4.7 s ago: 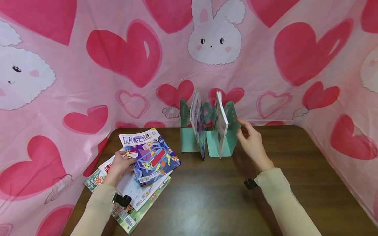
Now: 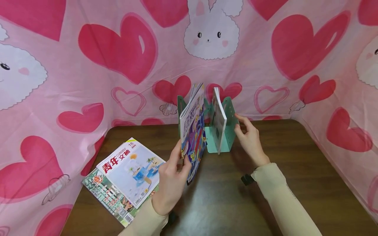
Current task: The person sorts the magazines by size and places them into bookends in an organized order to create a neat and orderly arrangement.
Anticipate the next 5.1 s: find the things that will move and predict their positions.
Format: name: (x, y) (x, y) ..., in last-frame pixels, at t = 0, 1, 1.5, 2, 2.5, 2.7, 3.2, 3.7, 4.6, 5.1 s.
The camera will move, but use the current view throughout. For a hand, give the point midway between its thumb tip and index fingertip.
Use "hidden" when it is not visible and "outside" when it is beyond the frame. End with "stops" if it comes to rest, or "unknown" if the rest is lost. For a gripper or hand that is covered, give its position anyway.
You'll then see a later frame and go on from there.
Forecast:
purple illustrated magazine: (194, 134) (204, 116) (204, 114) (206, 110) (206, 112) (208, 114) (204, 114) (200, 117) (198, 120) (197, 120)
left hand: (187, 149) (200, 134) (202, 129) (205, 127) (205, 130) (206, 133) (206, 133) (204, 135) (199, 142) (183, 145)

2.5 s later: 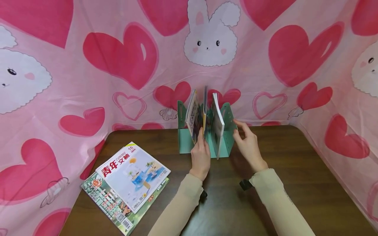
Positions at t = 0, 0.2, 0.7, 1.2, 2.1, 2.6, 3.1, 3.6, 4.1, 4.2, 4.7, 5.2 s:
purple illustrated magazine: (205, 117) (207, 119) (203, 119) (199, 121) (197, 124) stops
left hand: (204, 134) (205, 137) (205, 138) (203, 139) (198, 146) (182, 149) (159, 150) (133, 156) (114, 168) (111, 172) (106, 179) (107, 181)

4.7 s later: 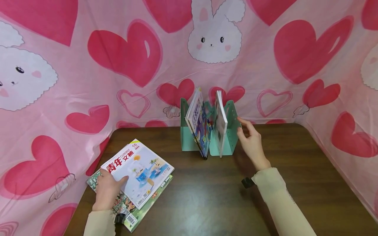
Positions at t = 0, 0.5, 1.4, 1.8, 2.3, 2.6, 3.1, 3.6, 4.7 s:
white magazine with red title: (138, 172) (138, 171) (138, 171) (138, 171) (139, 170) (139, 168) (141, 162) (142, 158) (148, 153)
left hand: (111, 176) (112, 178) (116, 174) (115, 171) (113, 170) (115, 166) (118, 159) (122, 156) (133, 156)

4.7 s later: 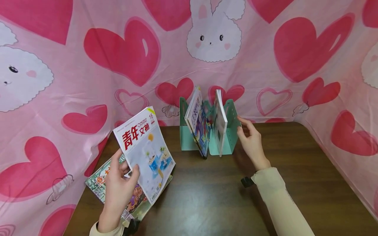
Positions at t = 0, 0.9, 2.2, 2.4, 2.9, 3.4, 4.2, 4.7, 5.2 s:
white magazine with red title: (146, 155) (152, 154) (186, 149) (191, 146) (198, 139) (201, 128) (201, 117) (207, 113) (208, 113)
left hand: (132, 157) (138, 161) (173, 159) (178, 155) (189, 148) (195, 139) (200, 132) (207, 127) (208, 125)

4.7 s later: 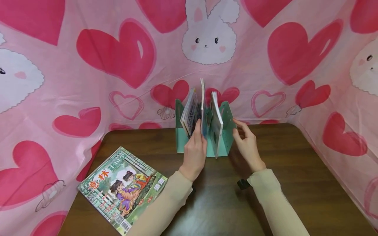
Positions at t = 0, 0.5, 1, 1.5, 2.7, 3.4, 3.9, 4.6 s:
white magazine with red title: (203, 115) (204, 115) (204, 116) (202, 117) (198, 120) (196, 124) stops
left hand: (203, 129) (204, 127) (203, 130) (205, 133) (199, 134) (195, 139) (188, 144) (153, 154)

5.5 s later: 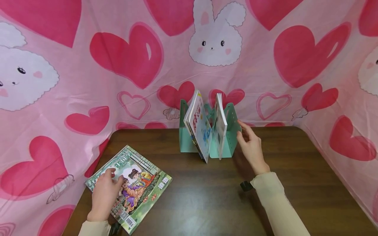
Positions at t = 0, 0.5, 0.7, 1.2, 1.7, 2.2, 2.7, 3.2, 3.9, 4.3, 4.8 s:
green magazine with two cartoon girls: (129, 187) (129, 187) (129, 187) (129, 187) (132, 186) (134, 185) (135, 185) (135, 183) (137, 179) (139, 172) (139, 158)
left hand: (115, 176) (102, 187) (99, 192) (94, 191) (97, 187) (102, 189) (107, 183) (112, 178) (115, 173) (120, 168) (128, 169)

